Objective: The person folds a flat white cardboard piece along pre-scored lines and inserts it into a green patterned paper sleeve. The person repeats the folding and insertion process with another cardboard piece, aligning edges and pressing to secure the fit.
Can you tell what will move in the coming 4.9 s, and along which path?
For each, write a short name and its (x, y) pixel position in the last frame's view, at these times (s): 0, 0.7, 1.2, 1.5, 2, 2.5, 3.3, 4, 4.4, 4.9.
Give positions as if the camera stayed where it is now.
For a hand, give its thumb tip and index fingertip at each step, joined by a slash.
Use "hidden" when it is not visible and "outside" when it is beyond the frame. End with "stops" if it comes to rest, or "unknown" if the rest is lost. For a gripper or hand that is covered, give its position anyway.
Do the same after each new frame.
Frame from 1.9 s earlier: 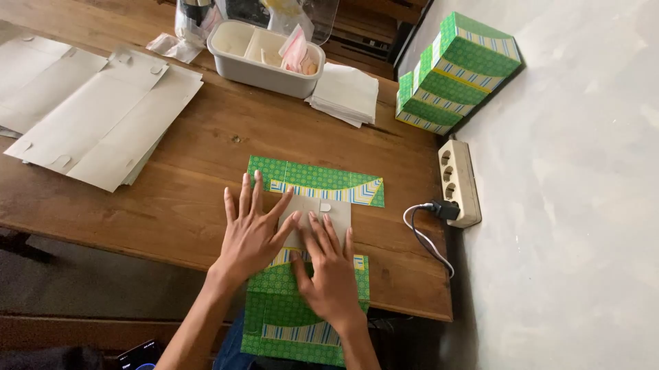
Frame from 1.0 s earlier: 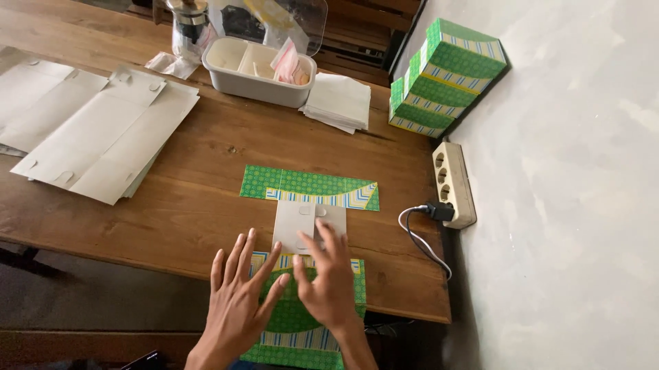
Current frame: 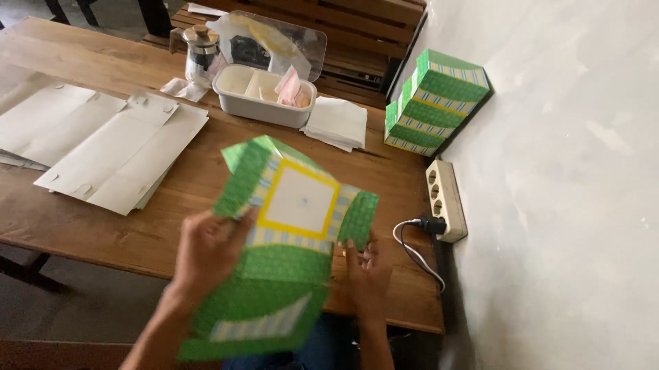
green patterned cardboard box blank with white inside: (280, 249) (267, 223) (284, 244) (282, 241) (278, 240) (275, 241) (269, 235) stops
left hand: (253, 218)/(256, 231) (282, 287)/(315, 268) (323, 308)/(331, 251) (321, 300)/(321, 234) (326, 291)/(333, 241) (328, 259)/(328, 243) (334, 261)/(337, 228) stops
right hand: (349, 243)/(360, 224) (383, 252)/(366, 240) (391, 260)/(386, 250) (347, 262)/(337, 249) (334, 269)/(329, 254) (343, 273)/(342, 262) (336, 298)/(340, 267) (336, 234)/(344, 214) (333, 266)/(342, 237) (337, 302)/(343, 270)

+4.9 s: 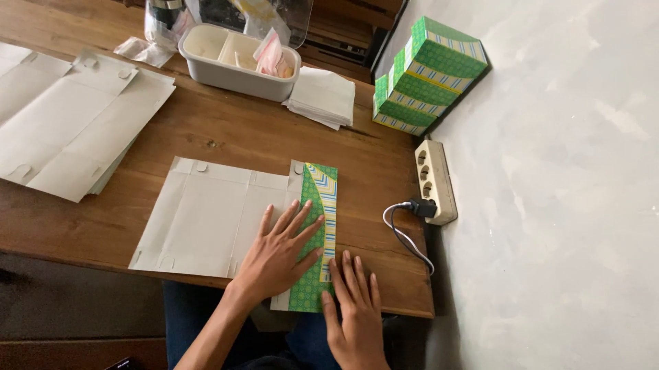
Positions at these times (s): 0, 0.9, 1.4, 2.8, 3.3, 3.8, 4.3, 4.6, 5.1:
green patterned cardboard box blank with white inside: (245, 227) (242, 230) (243, 229) (245, 225) (231, 230) (240, 233) (221, 204) (228, 208) (244, 219)
left hand: (323, 252)/(324, 216) (322, 253)/(322, 216) (324, 253)/(322, 219) (164, 290)/(165, 266) (136, 278)/(140, 278) (48, 209)/(60, 214) (87, 101)/(70, 72) (156, 127)/(148, 109) (249, 203)/(248, 170)
right hand: (325, 293)/(331, 259) (324, 235)/(331, 207) (323, 291)/(326, 258) (321, 228)/(295, 220) (312, 247)/(276, 246) (368, 217)/(360, 206) (380, 212)/(380, 195) (355, 211)/(353, 200) (348, 213)/(347, 200)

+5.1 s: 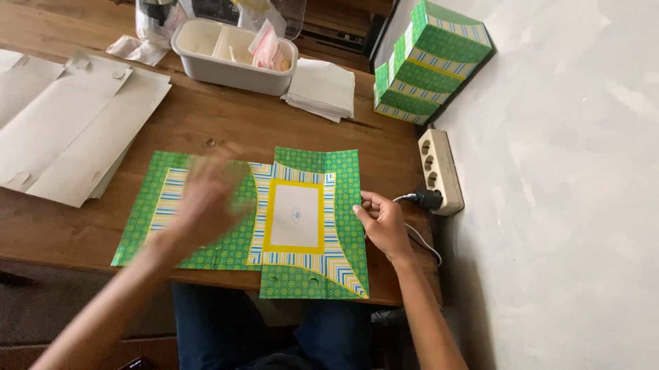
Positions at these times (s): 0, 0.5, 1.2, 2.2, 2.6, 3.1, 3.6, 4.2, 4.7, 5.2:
green patterned cardboard box blank with white inside: (249, 218) (248, 215) (229, 218) stops
left hand: (253, 202)/(251, 168) (327, 252)/(321, 200) (319, 243)/(308, 199) (319, 249)/(311, 208) (322, 244)/(310, 209) (316, 244)/(311, 212) (322, 245)/(312, 211) stops
right hand: (354, 207)/(352, 195) (375, 231)/(367, 208) (325, 256)/(326, 238) (320, 184)/(334, 159) (322, 186)/(331, 162) (317, 244)/(329, 213) (322, 222)/(332, 191) (325, 178)/(336, 158) (320, 223)/(334, 195) (321, 228)/(334, 199)

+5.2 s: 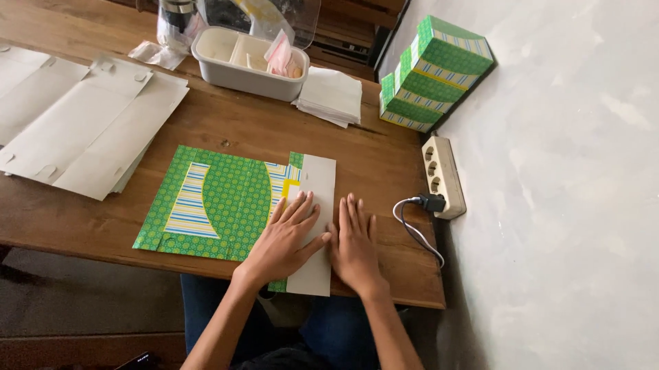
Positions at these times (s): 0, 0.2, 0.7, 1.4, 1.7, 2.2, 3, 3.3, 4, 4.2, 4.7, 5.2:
green patterned cardboard box blank with white inside: (247, 212) (248, 212) (254, 214) (283, 211) (276, 204) (254, 179) (310, 204) stops
left hand: (331, 238)/(320, 210) (330, 238)/(321, 207) (282, 202)/(274, 172) (247, 261)/(258, 250) (279, 315)/(255, 283) (294, 214)/(244, 170) (334, 223)/(328, 193) (331, 223)/(330, 190) (266, 274)/(292, 227) (269, 260)/(294, 245) (274, 292)/(297, 278) (246, 277)/(223, 233)
right hand: (329, 225)/(342, 199) (330, 203)/(343, 181) (317, 228)/(309, 221) (397, 253)/(353, 233) (363, 232)/(356, 224) (335, 238)/(336, 234) (307, 278)/(315, 255) (342, 283)/(344, 268) (358, 275)/(360, 258) (369, 268)/(361, 256) (366, 283)/(371, 271) (356, 279)/(358, 263)

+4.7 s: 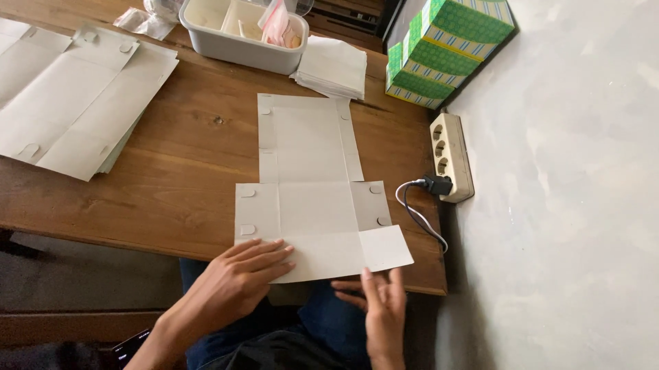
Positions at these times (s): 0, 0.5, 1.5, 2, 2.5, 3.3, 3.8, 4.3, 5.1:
left hand: (269, 279)/(293, 266) (239, 264)/(212, 219) (319, 290)/(330, 263) stops
right hand: (365, 271)/(371, 258) (354, 269)/(357, 251) (355, 264)/(360, 242) (353, 230)/(367, 205) (352, 256)/(367, 229) (352, 247)/(364, 219) (350, 247)/(361, 220) (353, 270)/(361, 240) (350, 258)/(356, 232)

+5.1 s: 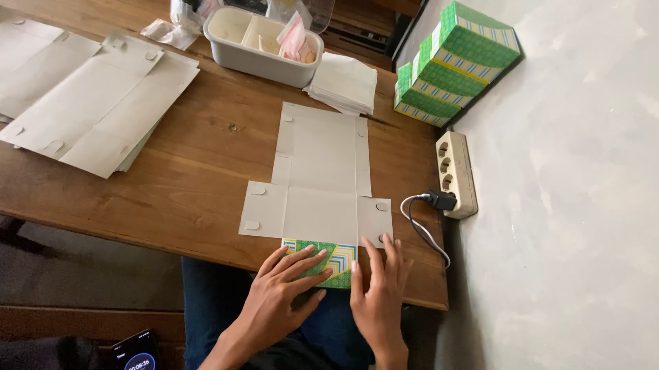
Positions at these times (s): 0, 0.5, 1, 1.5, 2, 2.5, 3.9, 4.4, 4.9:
left hand: (324, 291)/(334, 272) (325, 290)/(335, 271) (311, 293)/(322, 247) (286, 260)/(291, 231) (291, 234)/(287, 205) (282, 270)/(279, 235) (287, 270)/(290, 225) (289, 276)/(289, 225) (294, 244)/(295, 219)
right hand: (355, 266)/(362, 241) (355, 266)/(357, 243) (322, 260)/(315, 237) (306, 264)/(319, 232) (306, 263)/(319, 231) (305, 263)/(319, 231) (307, 264)/(320, 232) (306, 264)/(320, 231) (310, 271)/(321, 235)

